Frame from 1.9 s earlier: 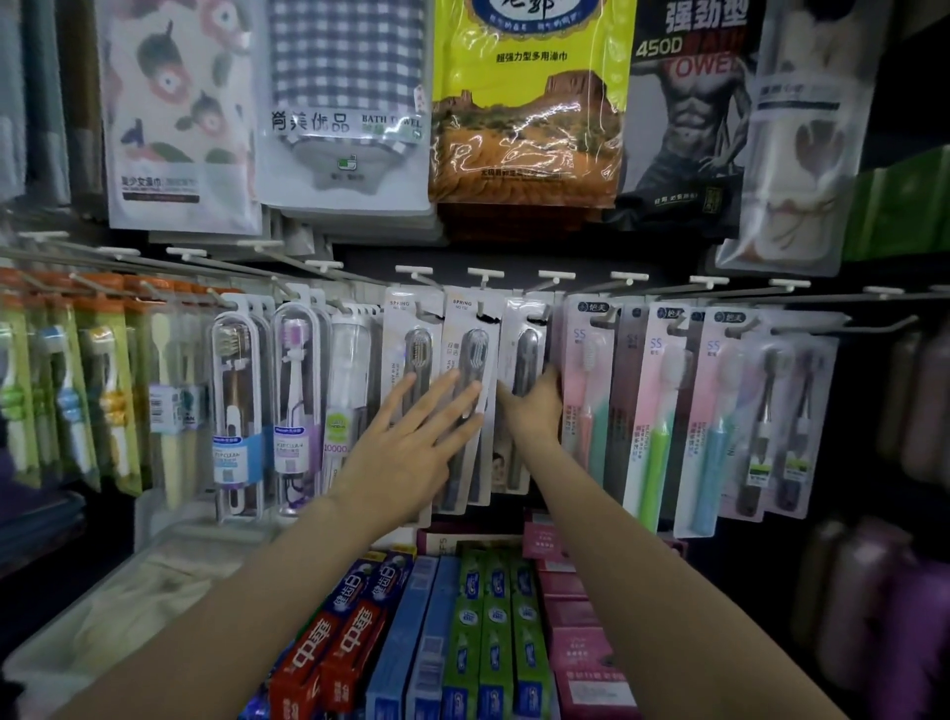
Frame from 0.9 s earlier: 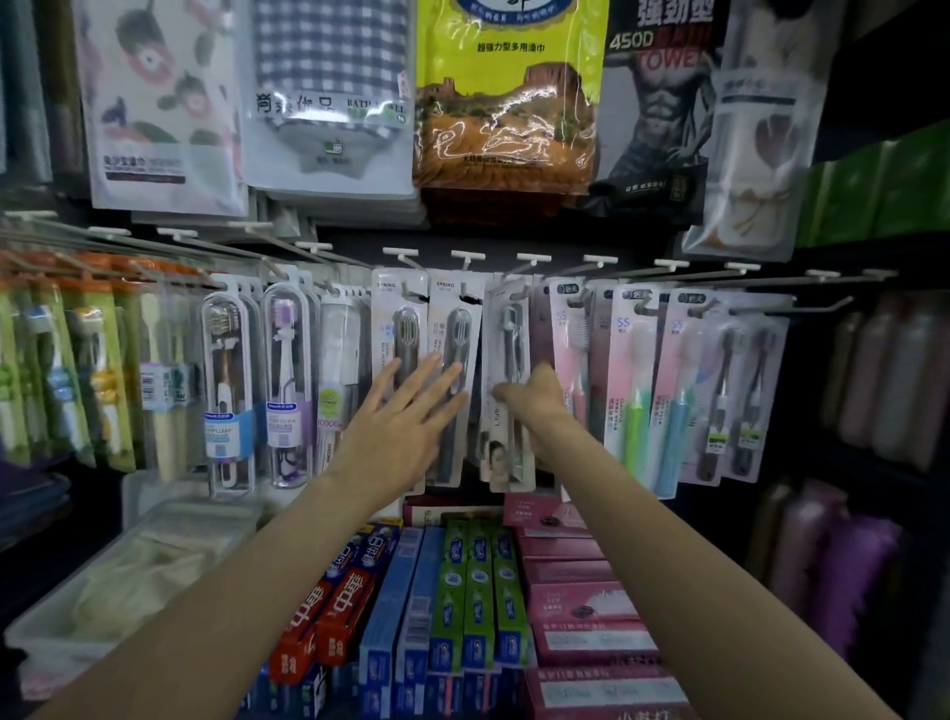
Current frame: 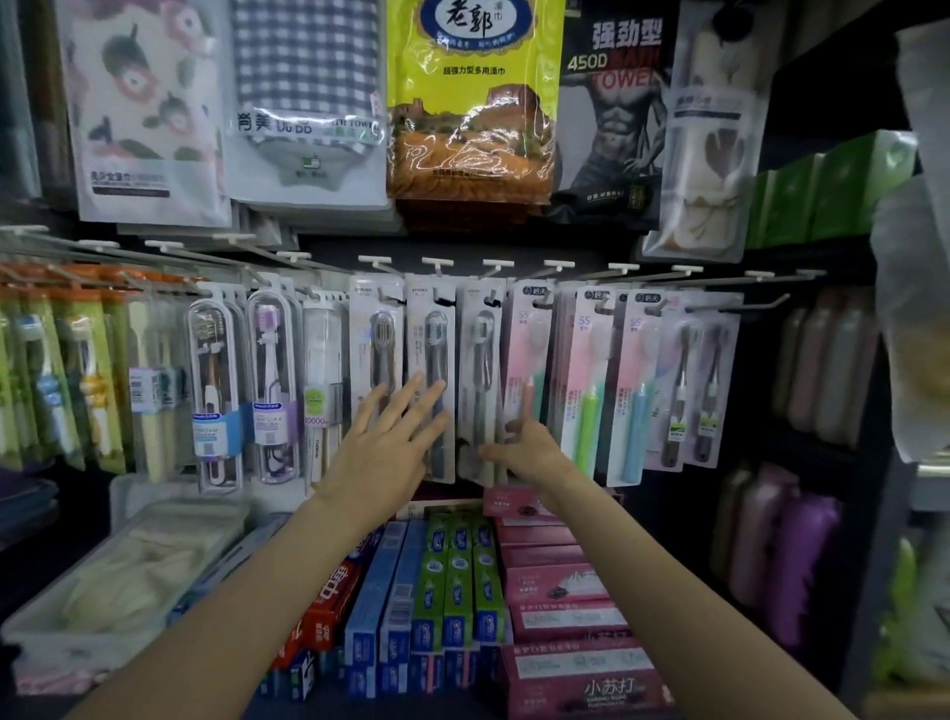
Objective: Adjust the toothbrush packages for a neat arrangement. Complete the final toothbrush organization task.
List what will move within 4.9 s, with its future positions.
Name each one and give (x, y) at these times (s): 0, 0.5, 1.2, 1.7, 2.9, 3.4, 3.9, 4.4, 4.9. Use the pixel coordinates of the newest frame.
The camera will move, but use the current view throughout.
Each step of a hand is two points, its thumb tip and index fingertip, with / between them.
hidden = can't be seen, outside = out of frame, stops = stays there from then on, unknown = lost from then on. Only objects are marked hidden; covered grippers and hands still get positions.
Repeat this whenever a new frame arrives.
left hand: (405, 458)/(433, 407) (398, 443)/(429, 387) (392, 413)/(422, 350) (405, 417)/(432, 353) (394, 352)/(399, 300) (395, 352)/(402, 300) (367, 440)/(385, 384) (238, 393)/(242, 333) (232, 378)/(235, 317)
right hand: (476, 447)/(504, 423) (485, 354)/(519, 328) (472, 338)/(487, 314) (485, 325)/(514, 275) (465, 348)/(472, 297) (464, 343)/(471, 296) (455, 399)/(460, 361) (313, 391)/(306, 343) (314, 380)/(312, 332)

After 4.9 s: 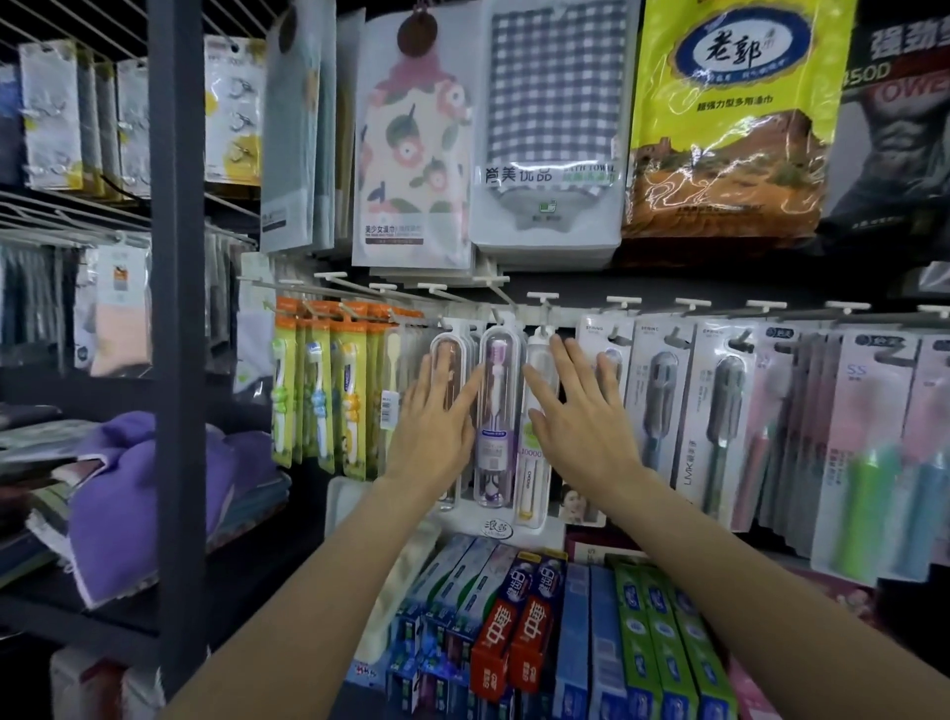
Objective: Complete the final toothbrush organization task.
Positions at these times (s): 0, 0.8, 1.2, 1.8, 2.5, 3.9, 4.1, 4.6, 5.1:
left hand: (468, 407)/(479, 351) (427, 420)/(403, 365) (423, 435)/(412, 382) (287, 477)/(282, 425) (291, 370)/(293, 347) (287, 414)/(283, 372) (289, 410)/(285, 370) (322, 444)/(330, 410) (619, 461)/(621, 409)
right hand: (535, 414)/(536, 367) (510, 412)/(511, 367) (490, 443)/(488, 398) (399, 480)/(389, 435) (320, 354)/(332, 335) (344, 397)/(368, 378) (347, 397)/(371, 380) (462, 426)/(476, 414) (823, 480)/(851, 452)

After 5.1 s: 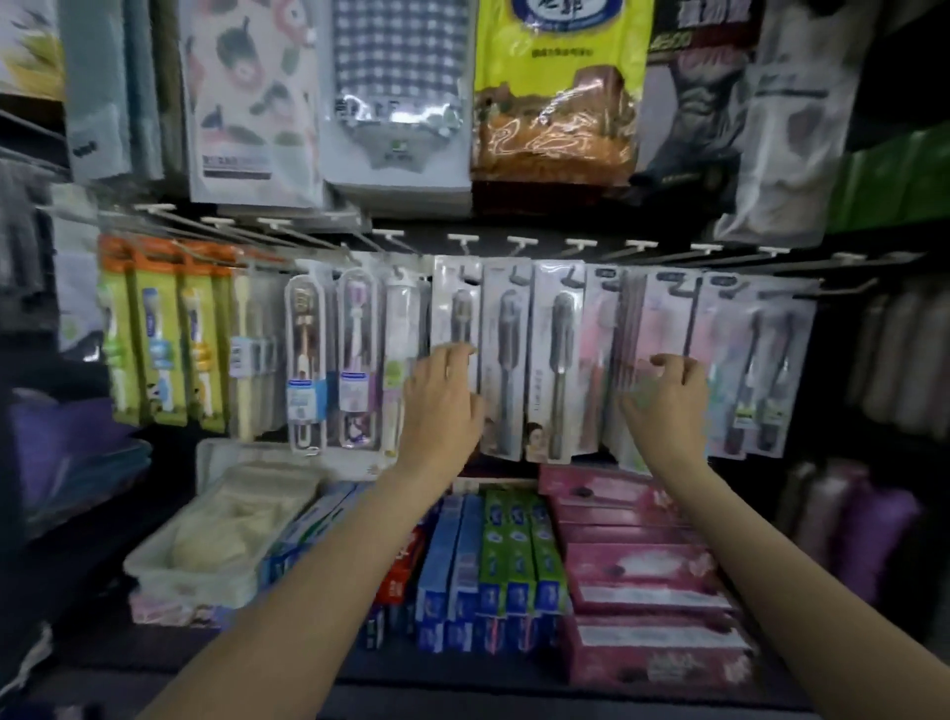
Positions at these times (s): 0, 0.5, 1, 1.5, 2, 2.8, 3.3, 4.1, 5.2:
pastel pack with pink toothbrush: (598, 361) (592, 356) (587, 356) (603, 368) (601, 368) (616, 368) (615, 369) (606, 365) (606, 365)
pastel pack with green toothbrush: (659, 371) (659, 371) (659, 371) (659, 371) (659, 371) (662, 369) (664, 373) (663, 377) (679, 371)
pastel pack with blue toothbrush: (715, 371) (715, 371) (715, 371) (715, 371) (715, 371) (715, 371) (715, 371) (715, 371) (696, 375)
left hand: (465, 387)/(468, 341) (528, 409)/(563, 368) (513, 402)/(548, 361) (521, 407)/(556, 361) (534, 416)/(563, 361) (579, 308)/(594, 259) (561, 327)/(579, 282) (577, 321)/(593, 275) (655, 316)/(673, 270)
right hand: (628, 392)/(651, 368) (577, 361)/(607, 347) (567, 339)/(601, 338) (578, 350)/(621, 346) (596, 398)/(612, 384) (606, 317)/(616, 268) (612, 314)/(621, 268) (651, 325)/(660, 279) (715, 316)/(713, 277)

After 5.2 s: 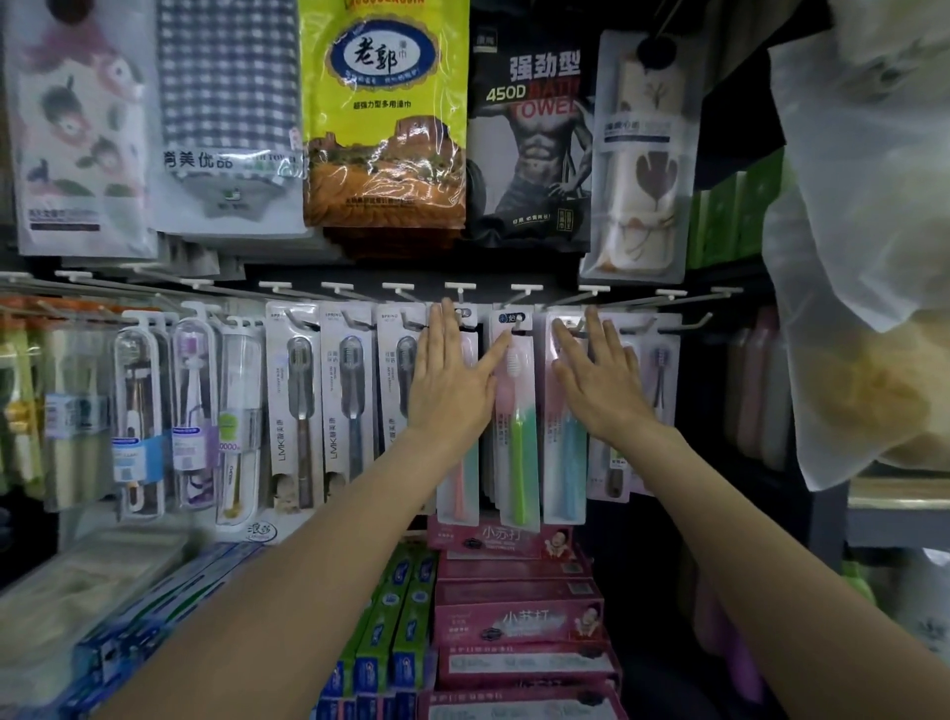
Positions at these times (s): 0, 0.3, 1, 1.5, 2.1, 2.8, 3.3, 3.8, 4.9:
left hand: (492, 359)/(506, 311) (444, 439)/(455, 390) (429, 483)/(430, 477) (414, 491)/(421, 495) (227, 494)/(239, 460) (230, 529)/(259, 467) (268, 506)/(279, 468) (515, 462)/(541, 414) (527, 443)/(555, 396)
right hand: (558, 356)/(559, 316) (563, 407)/(568, 384) (514, 491)/(529, 469) (511, 492)/(531, 473) (344, 512)/(332, 464) (285, 534)/(285, 495) (359, 505)/(358, 473) (592, 432)/(630, 412) (593, 394)/(640, 386)

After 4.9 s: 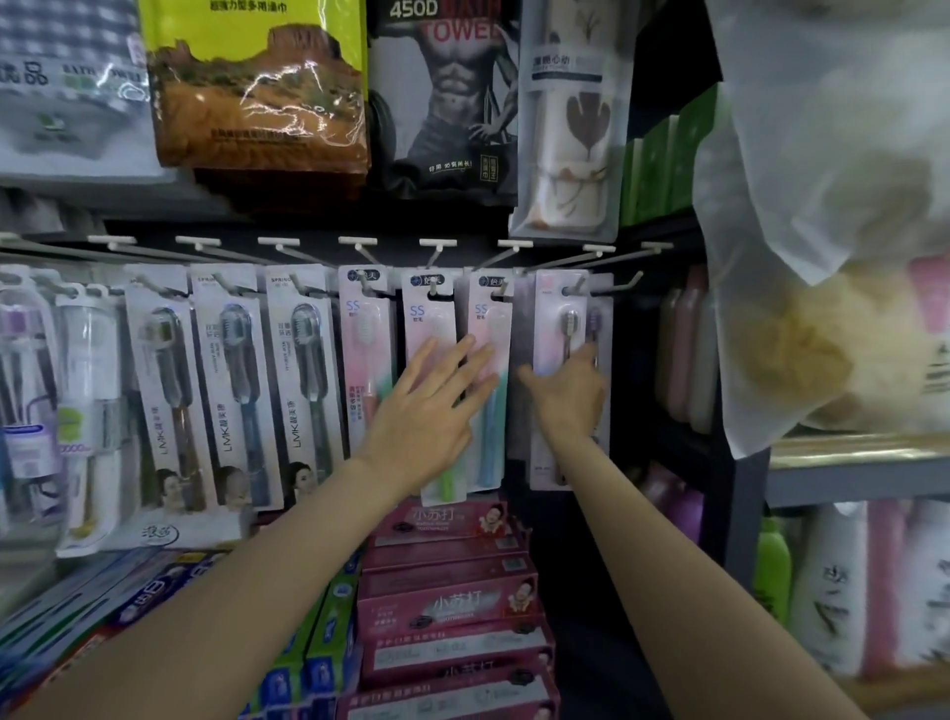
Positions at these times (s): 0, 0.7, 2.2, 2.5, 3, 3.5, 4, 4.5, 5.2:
lilac pack with brown toothbrush: (560, 380) (562, 388) (529, 369) (537, 372) (556, 385) (564, 381) stops
lilac pack with purple toothbrush: (598, 364) (598, 364) (585, 364) (596, 371) (613, 385) (604, 372) (615, 380) stops
left hand: (453, 420)/(481, 367) (492, 421)/(502, 381) (498, 397)/(489, 392) (504, 400)/(496, 397) (539, 419)/(529, 417) (533, 406)/(529, 413) (527, 412)/(536, 418) (521, 416)/(526, 420) (408, 413)/(440, 361)
right hand: (524, 363)/(573, 352) (524, 406)/(574, 384) (550, 377)/(585, 367) (558, 386)/(593, 373) (578, 399)/(620, 380) (583, 399)/(629, 369) (613, 353)/(619, 331) (616, 371)/(638, 338) (464, 370)/(522, 337)

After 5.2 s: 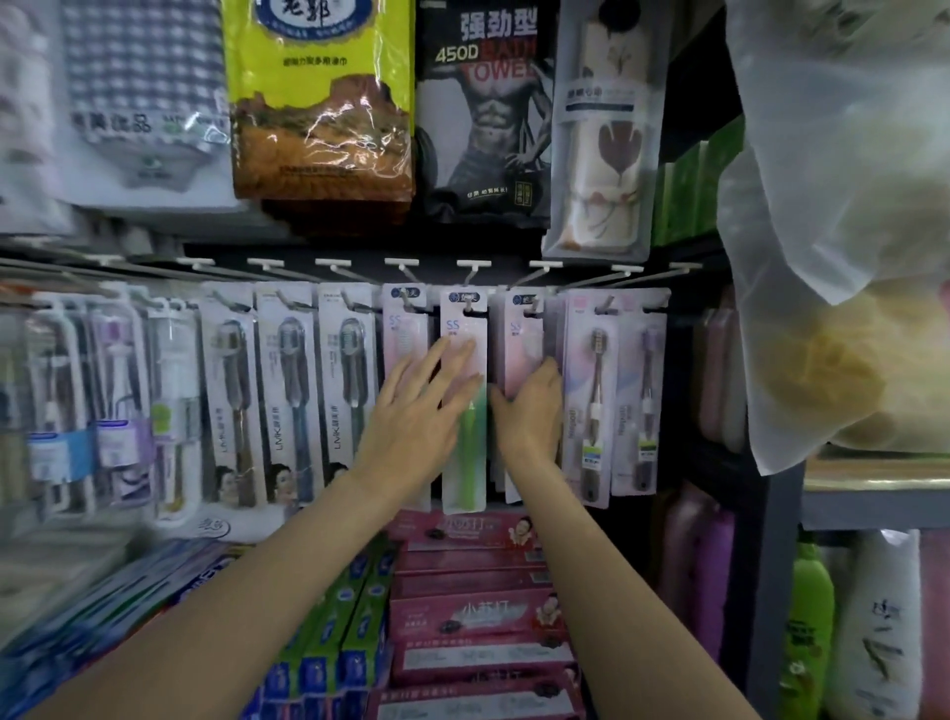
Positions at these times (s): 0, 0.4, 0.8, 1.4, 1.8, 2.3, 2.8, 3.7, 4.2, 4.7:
left hand: (440, 421)/(472, 373) (421, 428)/(461, 371) (433, 421)/(469, 364) (455, 392)/(480, 321) (460, 375)/(491, 314) (512, 390)/(539, 332) (526, 370)/(542, 320) (487, 399)/(511, 342) (380, 414)/(396, 362) (330, 400)/(347, 348)
right hand: (494, 383)/(551, 353) (498, 370)/(535, 368) (491, 370)/(544, 362) (530, 333)/(549, 286) (519, 328)/(547, 280) (599, 333)/(620, 299) (589, 342)/(614, 294) (567, 351)/(624, 301) (431, 395)/(431, 339) (452, 391)/(449, 346)

